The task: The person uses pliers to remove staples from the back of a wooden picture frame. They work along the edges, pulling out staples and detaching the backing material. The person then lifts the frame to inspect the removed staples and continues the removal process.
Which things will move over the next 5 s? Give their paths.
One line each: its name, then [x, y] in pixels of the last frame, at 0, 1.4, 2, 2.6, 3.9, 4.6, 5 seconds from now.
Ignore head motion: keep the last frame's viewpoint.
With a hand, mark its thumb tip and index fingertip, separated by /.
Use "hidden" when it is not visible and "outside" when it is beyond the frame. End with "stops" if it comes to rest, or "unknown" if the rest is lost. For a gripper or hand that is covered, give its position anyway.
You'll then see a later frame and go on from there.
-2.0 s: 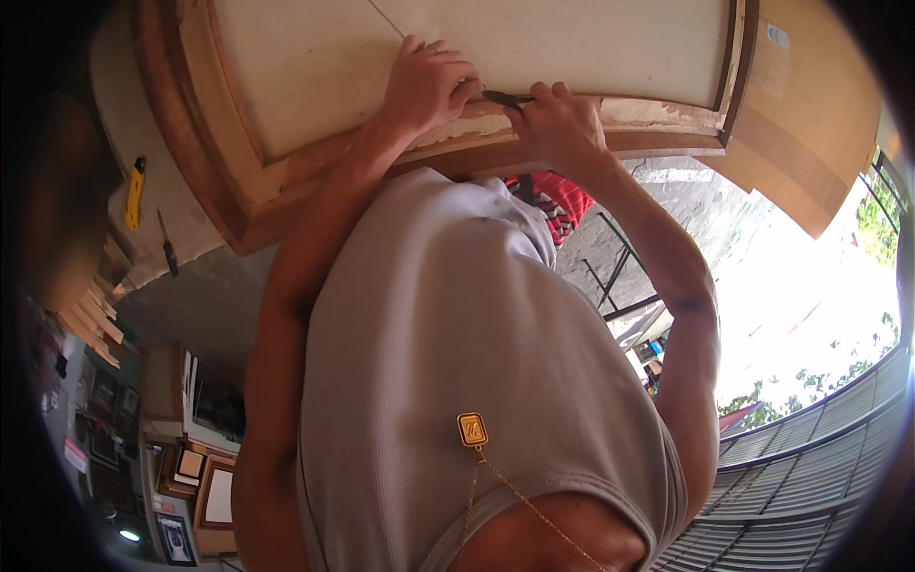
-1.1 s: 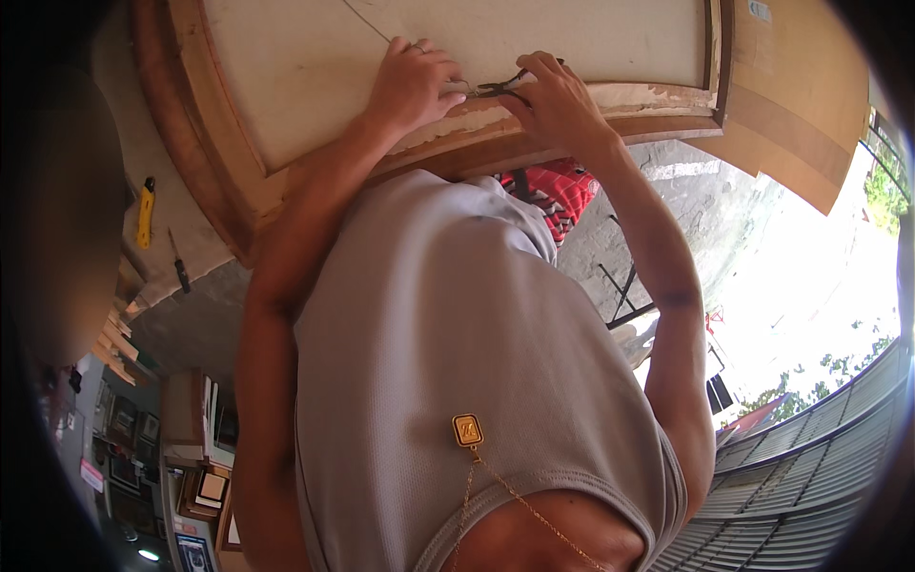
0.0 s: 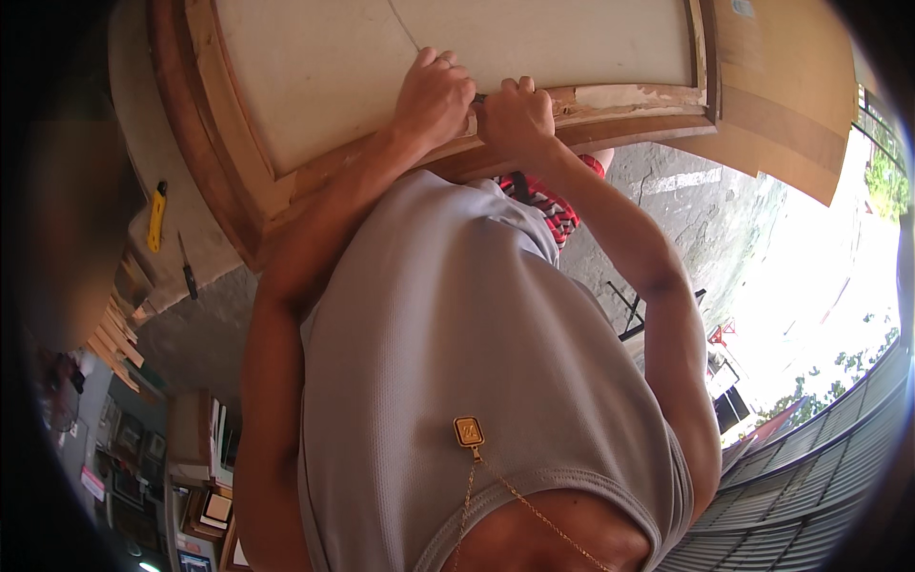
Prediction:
small dark pliers: [482, 100] [477, 102] [480, 132] [460, 125] [517, 84] outside outside
thin metal hanging wire: [403, 26] [525, 19] [515, 15] [352, 2] [283, 8] outside outside
left hand: [461, 97]/[459, 93] [505, 77]/[511, 81] [501, 73]/[499, 71] [463, 81]/[455, 78] unknown
right hand: [485, 115]/[500, 113] [481, 124]/[491, 121] [484, 121]/[479, 148] [463, 133]/[476, 161] [519, 89]/[508, 104] outside outside

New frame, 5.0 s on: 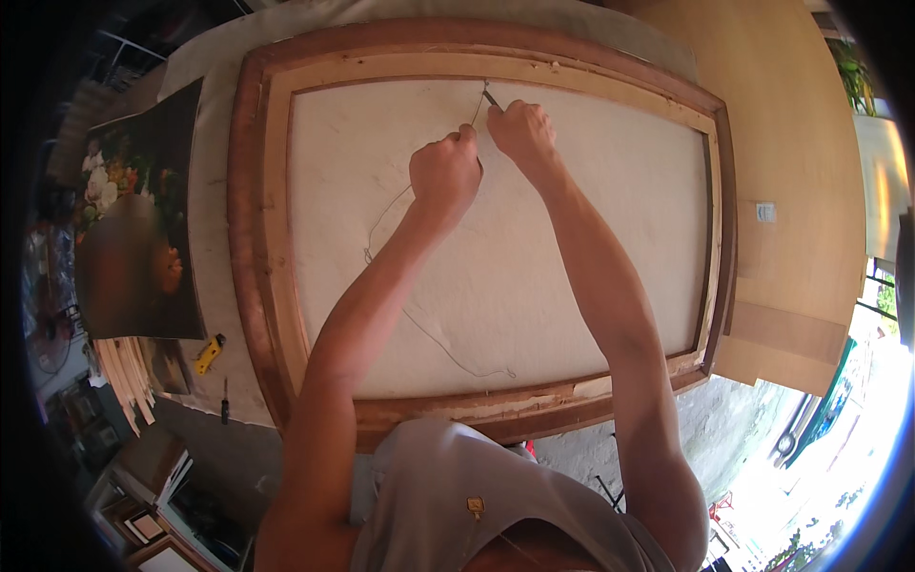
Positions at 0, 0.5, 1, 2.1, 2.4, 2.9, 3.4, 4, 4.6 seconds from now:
small dark pliers: [495, 103] [487, 120] [482, 113] [513, 103] [519, 116] [529, 138] [502, 101] [512, 117] [511, 99]
thin metal hanging wire: [369, 255] [373, 207] [387, 286] [389, 289] [408, 250] [414, 302] [499, 290] [516, 276] [496, 274]
left hand: [462, 149]/[464, 148] [455, 118]/[453, 120] [455, 107]/[454, 112] [470, 111]/[468, 113] [444, 128]/[451, 138] [394, 250]/[416, 239] [508, 287]/[502, 264] [521, 287]/[517, 266] [499, 291]/[499, 268]
right hand: [496, 112]/[507, 122] [492, 105]/[486, 126] [490, 111]/[485, 126] [505, 94]/[516, 111] [513, 107]/[536, 142] [527, 127]/[535, 155] [510, 108]/[519, 111] [504, 99]/[515, 121] [517, 107]/[529, 128]

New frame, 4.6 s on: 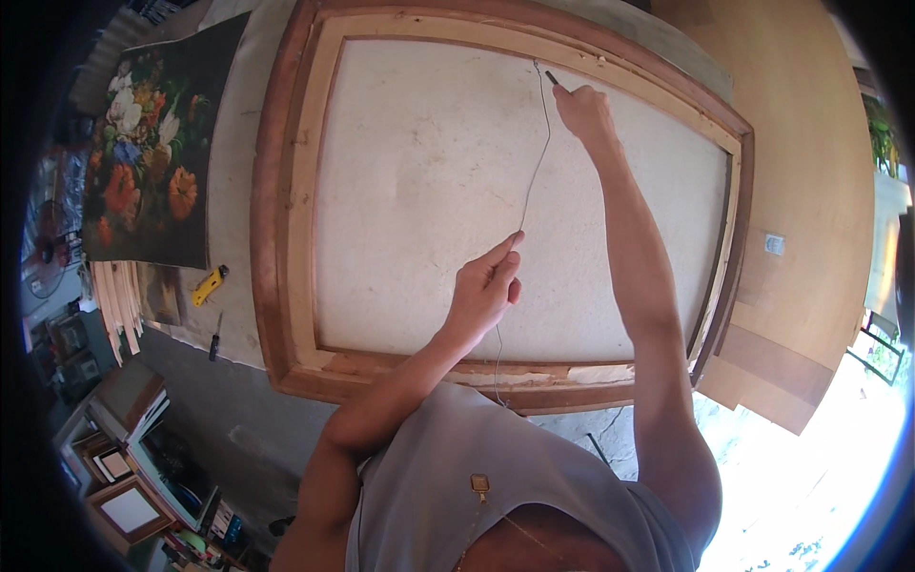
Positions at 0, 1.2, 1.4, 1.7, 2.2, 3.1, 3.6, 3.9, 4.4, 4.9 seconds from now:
small dark pliers: [555, 83] [551, 63] [554, 66] [584, 81] [653, 288] [669, 538] [648, 529] [603, 539] [497, 538] [436, 519]
thin metal hanging wire: [518, 240] [468, 234] [459, 232] [450, 217] [408, 227] [606, 493] [646, 542] [614, 550] [479, 556] [423, 540]
left hand: [519, 256]/[520, 237] [467, 244]/[479, 235] [455, 239]/[468, 232] [448, 223]/[460, 212] [407, 185]/[419, 169] [633, 549]/[612, 554] [659, 554]/[648, 557] [647, 564]/[644, 557] outside/[497, 559] outside/[414, 559]
right hand: [559, 91]/[567, 113] [558, 66]/[582, 75] [557, 71]/[580, 80] [584, 87]/[604, 105] [652, 294]/[648, 295] [659, 538]/[657, 530] [640, 530]/[638, 528] [604, 541]/[599, 537] [478, 542]/[487, 534] [424, 518]/[438, 523]

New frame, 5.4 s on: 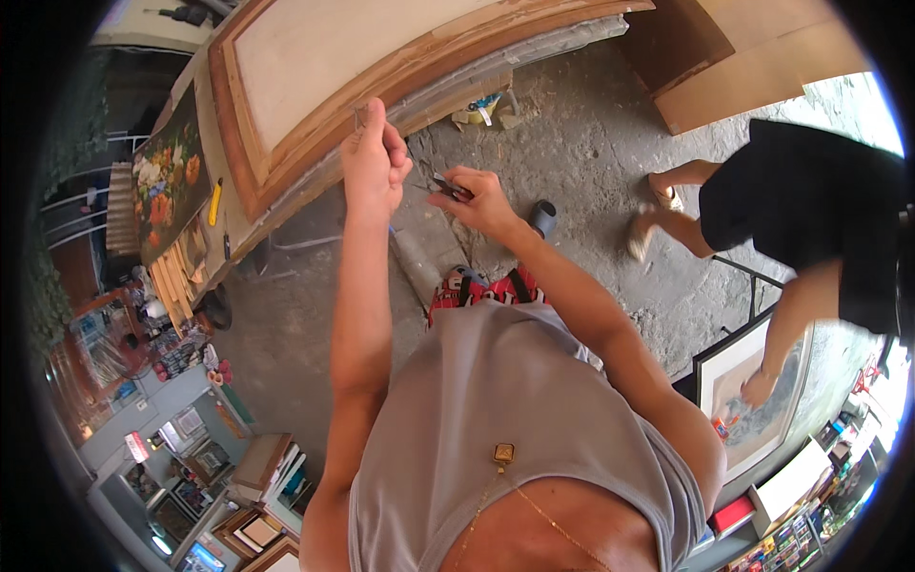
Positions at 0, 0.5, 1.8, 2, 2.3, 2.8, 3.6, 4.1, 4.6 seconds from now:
small dark pliers: [455, 190] [507, 179] [499, 232] [490, 234] [546, 229] [627, 252] [517, 191] [433, 127] outside
thin metal hanging wire: [417, 166] [484, 167] hidden hidden hidden hidden hidden hidden hidden
left hand: [370, 102]/[387, 140] [485, 142]/[486, 152] [413, 194]/[399, 172] [424, 238]/[418, 235] [413, 235]/[410, 233] [427, 306]/[424, 307] [348, 232]/[356, 225] [305, 257]/[310, 266] [236, 142]/[223, 153]
right hand: [431, 202]/[448, 191] [503, 179]/[494, 172] [496, 230]/[485, 242] [489, 230]/[482, 246] [546, 224]/[541, 240] [624, 244]/[618, 263] [511, 189]/[510, 209] [428, 128]/[437, 148] outside

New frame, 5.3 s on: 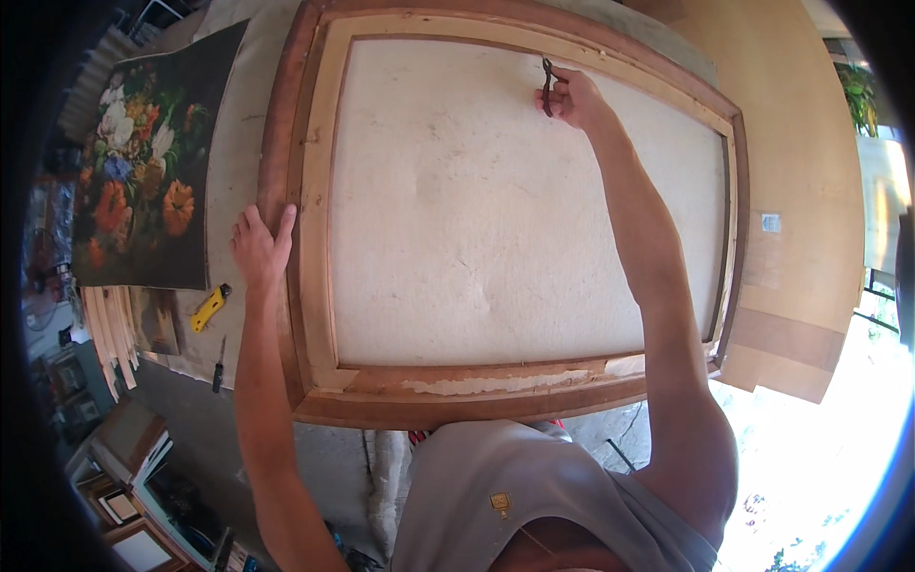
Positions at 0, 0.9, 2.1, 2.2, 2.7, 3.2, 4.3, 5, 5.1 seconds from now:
right hand: [553, 72]/[543, 87] [549, 62]/[547, 81] [547, 63]/[546, 78] [548, 63]/[547, 80] [555, 63]/[545, 78] [554, 62]/[563, 79] [550, 68]/[546, 85] [549, 75]/[557, 90] [547, 77]/[557, 91]

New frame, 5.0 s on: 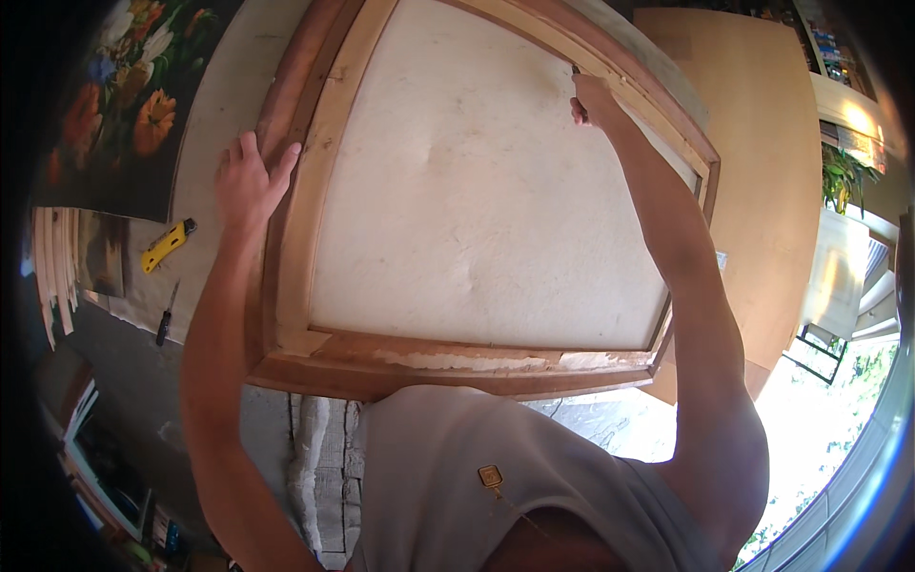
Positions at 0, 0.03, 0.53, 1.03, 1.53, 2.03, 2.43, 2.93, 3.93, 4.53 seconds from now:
small dark pliers: [578, 86] [577, 82] [587, 114] [599, 155] [592, 278] [593, 220] [571, 88] [559, 76] stops
left hand: [293, 146]/[253, 144] [293, 146]/[253, 146] [312, 131]/[271, 118] [298, 124]/[252, 112] [380, 94]/[339, 64] [266, 133]/[226, 123] [279, 142]/[239, 134] [279, 147]/[237, 141] [302, 140]/[261, 134] [303, 137]/[263, 132]
right hand: [571, 78]/[573, 93] [569, 79]/[573, 95] [598, 100]/[606, 99] [607, 142]/[586, 167] [606, 275]/[591, 284] [608, 217]/[603, 250] [584, 82]/[585, 103] [567, 75]/[570, 93] [574, 68]/[563, 76] [567, 60]/[558, 78]

